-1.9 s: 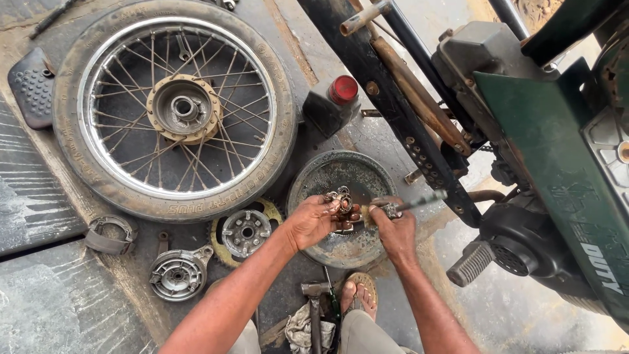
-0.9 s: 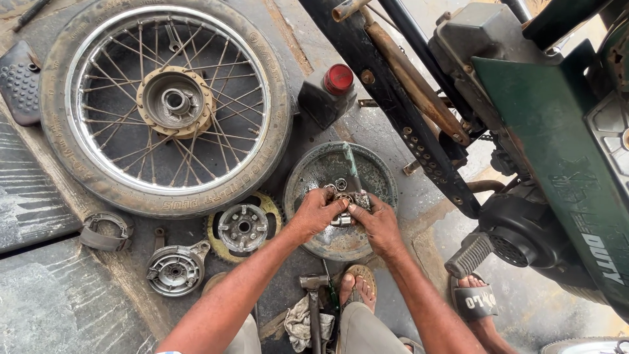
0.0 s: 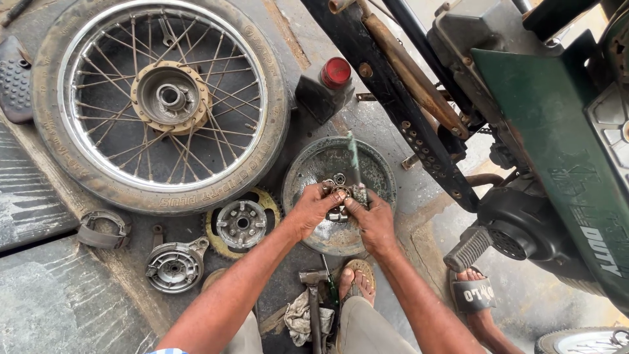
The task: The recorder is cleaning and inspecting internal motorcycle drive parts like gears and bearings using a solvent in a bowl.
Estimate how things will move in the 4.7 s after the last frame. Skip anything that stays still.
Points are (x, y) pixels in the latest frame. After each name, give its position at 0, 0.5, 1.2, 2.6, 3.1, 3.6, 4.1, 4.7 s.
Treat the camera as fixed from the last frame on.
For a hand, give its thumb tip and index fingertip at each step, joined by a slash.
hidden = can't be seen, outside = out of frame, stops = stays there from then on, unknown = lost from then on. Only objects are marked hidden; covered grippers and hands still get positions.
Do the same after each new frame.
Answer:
green-handled cleaning brush: (357, 172) (369, 170) (357, 184) (380, 173) (362, 171) (354, 193) (363, 167) (370, 190)
right hand: (347, 200)/(347, 196) (352, 198)/(352, 194) (345, 208)/(348, 195) (361, 196)/(361, 198) (356, 194)/(354, 200) (351, 204)/(348, 206) (353, 195)/(351, 198) (361, 202)/(360, 207)

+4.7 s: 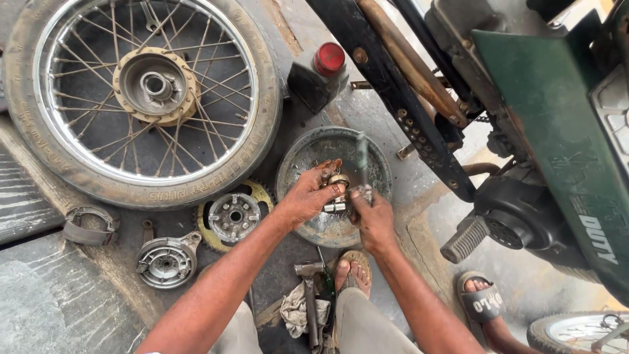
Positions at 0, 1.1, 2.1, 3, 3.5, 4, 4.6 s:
green-handled cleaning brush: (363, 175) (369, 161) (371, 163) (371, 159) (360, 176) (355, 188) (370, 166)
small steel ball bearing: (338, 183) (342, 182) (338, 177) (344, 177) (338, 174) (338, 174) (325, 178)
left hand: (344, 188)/(346, 185) (346, 191)/(348, 190) (344, 180)/(344, 178) (352, 185)/(346, 187) (347, 182)/(344, 181) (345, 181)/(344, 180) (319, 172)/(321, 174)
right hand: (354, 187)/(353, 192) (356, 183)/(352, 177) (353, 184)/(350, 188) (351, 180)/(350, 182) (347, 191)/(351, 204) (348, 198)/(349, 206) (353, 171)/(356, 175)

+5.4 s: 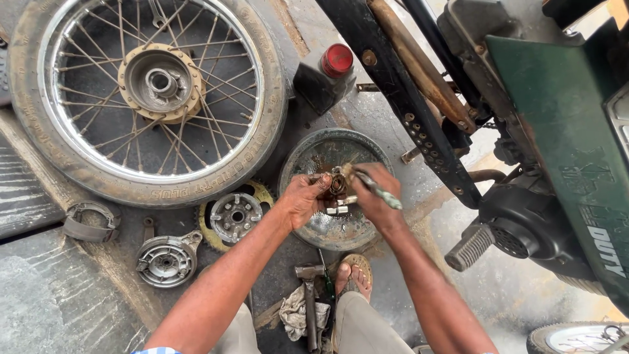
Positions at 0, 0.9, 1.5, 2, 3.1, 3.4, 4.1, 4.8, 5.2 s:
green-handled cleaning brush: (371, 185) (353, 204) (352, 198) (345, 207) (356, 207) (356, 206) (357, 205) (374, 195) (367, 200)
small steel ball bearing: (336, 184) (326, 193) (330, 189) (329, 189) (328, 194) stops
right hand: (348, 180)/(345, 176) (340, 187)/(341, 178) (344, 188)/(343, 179) (339, 192)/(340, 184) (343, 198)/(341, 187) (344, 198)/(343, 189) (342, 195)/(341, 187) (353, 194)/(352, 189) (343, 197)/(343, 190)

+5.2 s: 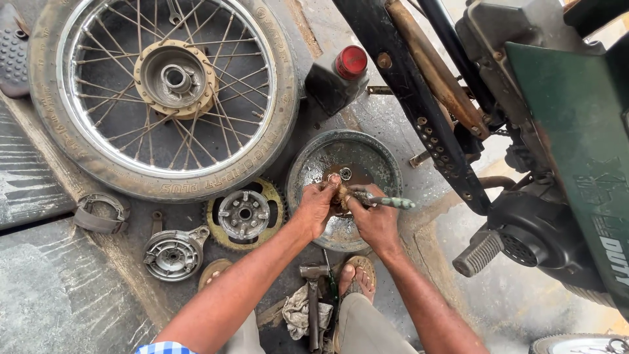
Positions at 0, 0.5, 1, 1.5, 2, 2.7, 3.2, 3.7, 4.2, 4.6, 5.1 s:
green-handled cleaning brush: (375, 201) (369, 205) (370, 205) (375, 206) (388, 202) (378, 181) (364, 211) (350, 205) (352, 186) (356, 222) (356, 222)
small steel ball bearing: (338, 195) (337, 196) (335, 195) (337, 191) (330, 195) (325, 199) (330, 197) (330, 194) (325, 184) (321, 192) (448, 243)
left hand: (336, 177)/(343, 189) (335, 178)/(341, 188) (335, 178)/(341, 187) (335, 177)/(343, 185) (332, 182)/(338, 188) (320, 180)/(328, 188) (326, 179)/(334, 191) (326, 174)/(331, 190) (329, 188)/(331, 189) (333, 193)/(329, 195) (459, 255)/(432, 247)
right hand: (351, 196)/(352, 190) (353, 198)/(353, 194) (351, 194)/(352, 190) (350, 196)/(351, 189) (366, 201)/(369, 196) (363, 185)/(365, 188) (347, 193)/(348, 187) (342, 195)/(341, 187) (357, 213)/(367, 207) (493, 332)/(517, 247) unknown

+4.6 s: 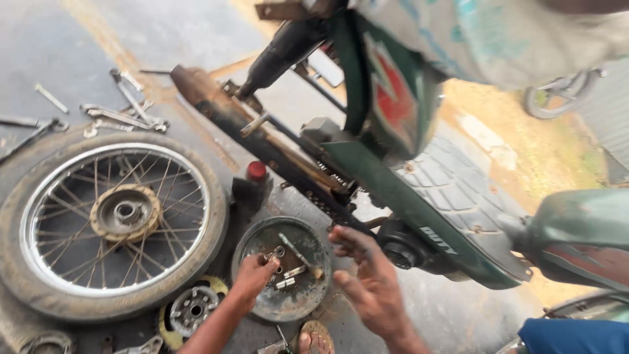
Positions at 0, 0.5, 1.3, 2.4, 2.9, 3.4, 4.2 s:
small steel ball bearing: (272, 261) (342, 258) (313, 277) stops
left hand: (280, 258)/(279, 262) (347, 262)/(336, 265) (319, 279)/(310, 283) stops
right hand: (335, 273)/(340, 233) outside outside outside outside outside outside/(625, 307)

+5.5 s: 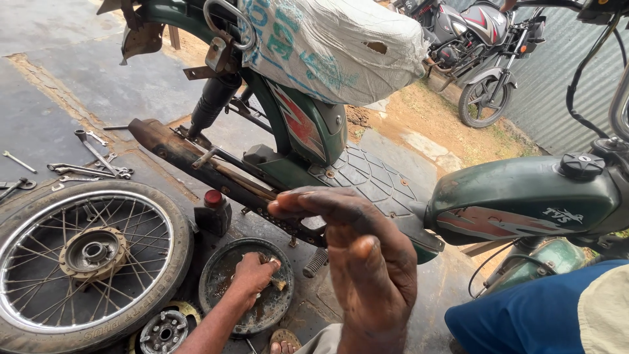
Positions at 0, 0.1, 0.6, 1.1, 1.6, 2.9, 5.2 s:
left hand: (278, 262)/(272, 268) (277, 263)/(270, 266) (279, 265)/(274, 270) (278, 258)/(270, 271) (275, 258)/(275, 261) (266, 248)/(268, 264) (280, 249)/(270, 266)
right hand: (371, 243)/(313, 200) (356, 215)/(322, 188) (297, 227)/(295, 199) (391, 185)/(416, 152) (339, 193)/(371, 140) (352, 195)/(367, 147) unknown

